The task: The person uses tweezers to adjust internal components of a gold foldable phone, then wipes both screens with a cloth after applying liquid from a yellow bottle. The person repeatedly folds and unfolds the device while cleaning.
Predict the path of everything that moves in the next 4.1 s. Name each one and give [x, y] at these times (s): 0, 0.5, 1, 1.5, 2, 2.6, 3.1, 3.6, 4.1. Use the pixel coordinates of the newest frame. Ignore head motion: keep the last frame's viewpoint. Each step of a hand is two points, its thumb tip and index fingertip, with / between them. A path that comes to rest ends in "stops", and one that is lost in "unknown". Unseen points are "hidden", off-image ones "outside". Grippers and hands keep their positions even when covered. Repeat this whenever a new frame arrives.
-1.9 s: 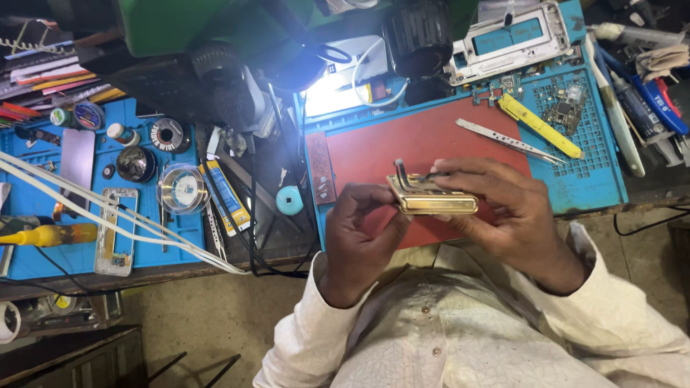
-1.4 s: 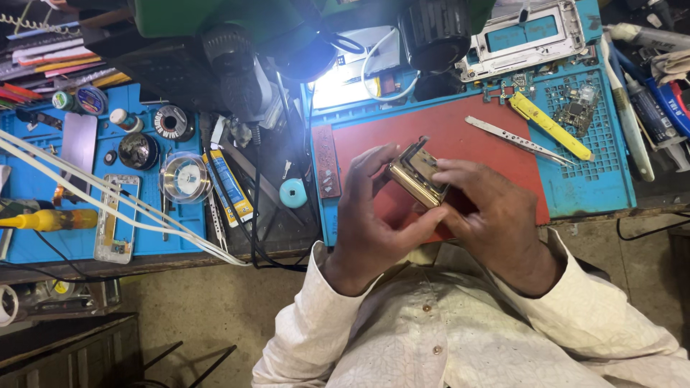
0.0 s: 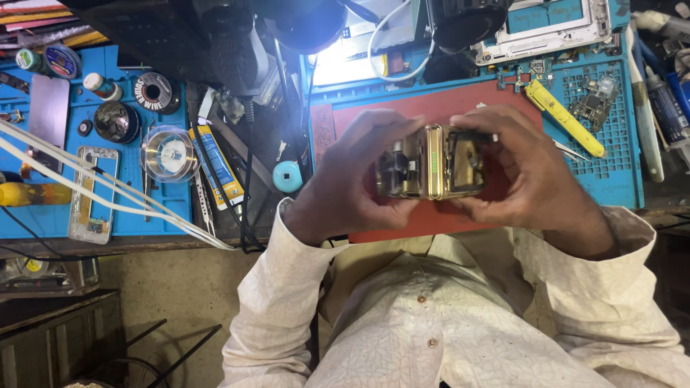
left hand: [411, 206]/[414, 117] [394, 194]/[374, 107] [387, 200]/[379, 114] [398, 224]/[363, 120] [422, 221]/[392, 115] [437, 230]/[421, 132] [435, 201]/[427, 112] [444, 195]/[457, 81] [426, 194]/[413, 89]
right hand: [457, 211]/[456, 120] [466, 185]/[478, 98] [457, 191]/[474, 108] [481, 208]/[502, 106] [463, 212]/[478, 107] [450, 229]/[459, 115] [451, 205]/[446, 110] [454, 204]/[479, 84] [452, 202]/[478, 77]

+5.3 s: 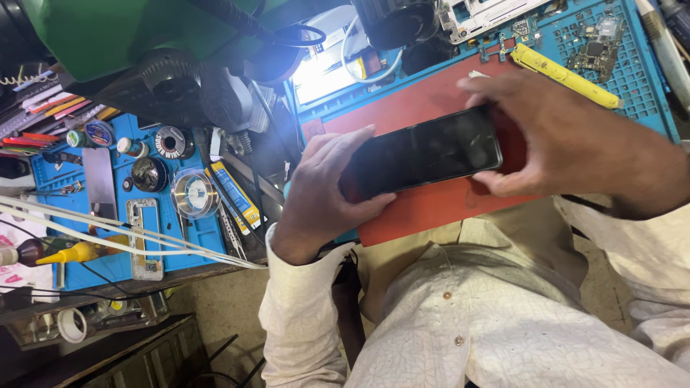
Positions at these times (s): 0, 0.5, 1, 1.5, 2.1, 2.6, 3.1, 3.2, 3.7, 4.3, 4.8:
metal tweezers: [542, 92] [542, 92] [542, 92] [542, 92] [542, 92] [542, 92] [542, 92] [542, 92] [542, 92] [542, 92] [493, 90]
left hand: [390, 199]/[371, 127] [421, 201]/[364, 94] [415, 196]/[373, 94] [392, 196]/[330, 93] [398, 202]/[342, 101] [396, 200]/[342, 97] [400, 198]/[323, 97] [402, 197]/[324, 98] [403, 197]/[317, 99] [399, 201]/[335, 96] [399, 202]/[341, 100]
right hand: [488, 181]/[471, 79] [496, 196]/[513, 47] [449, 197]/[438, 103] [419, 201]/[390, 120] [432, 201]/[404, 114] [511, 176]/[493, 84] [492, 176]/[471, 76] [477, 184]/[454, 85] [424, 198]/[385, 123] [484, 178]/[473, 81] [516, 179]/[504, 85]

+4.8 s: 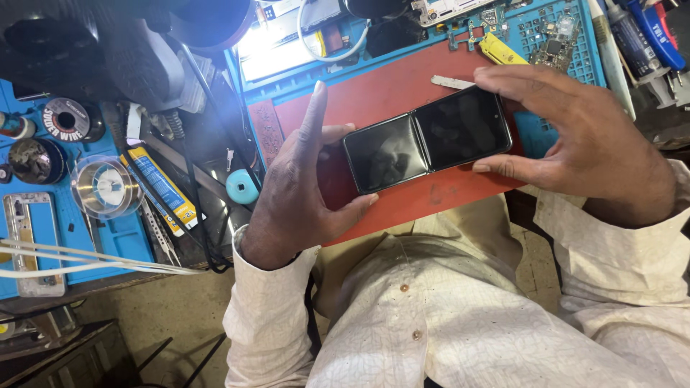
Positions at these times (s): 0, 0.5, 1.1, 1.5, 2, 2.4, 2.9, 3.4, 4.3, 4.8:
metal tweezers: [464, 84] [477, 88] stops
left hand: [372, 199]/[314, 84] [366, 200]/[318, 97] [382, 223]/[362, 141] [427, 209]/[388, 107] [412, 202]/[381, 121] [356, 209]/[329, 138] [354, 213]/[334, 139] [348, 228]/[312, 149] [315, 183]/[359, 118] [329, 180]/[361, 141]
right hand: [485, 175]/[482, 80] [484, 179]/[491, 56] [463, 196]/[450, 92] [431, 214]/[428, 92] [433, 212]/[420, 109] [471, 192]/[462, 100] [479, 191]/[468, 109] [473, 199]/[481, 97] [403, 173]/[406, 165] [387, 247]/[395, 233]

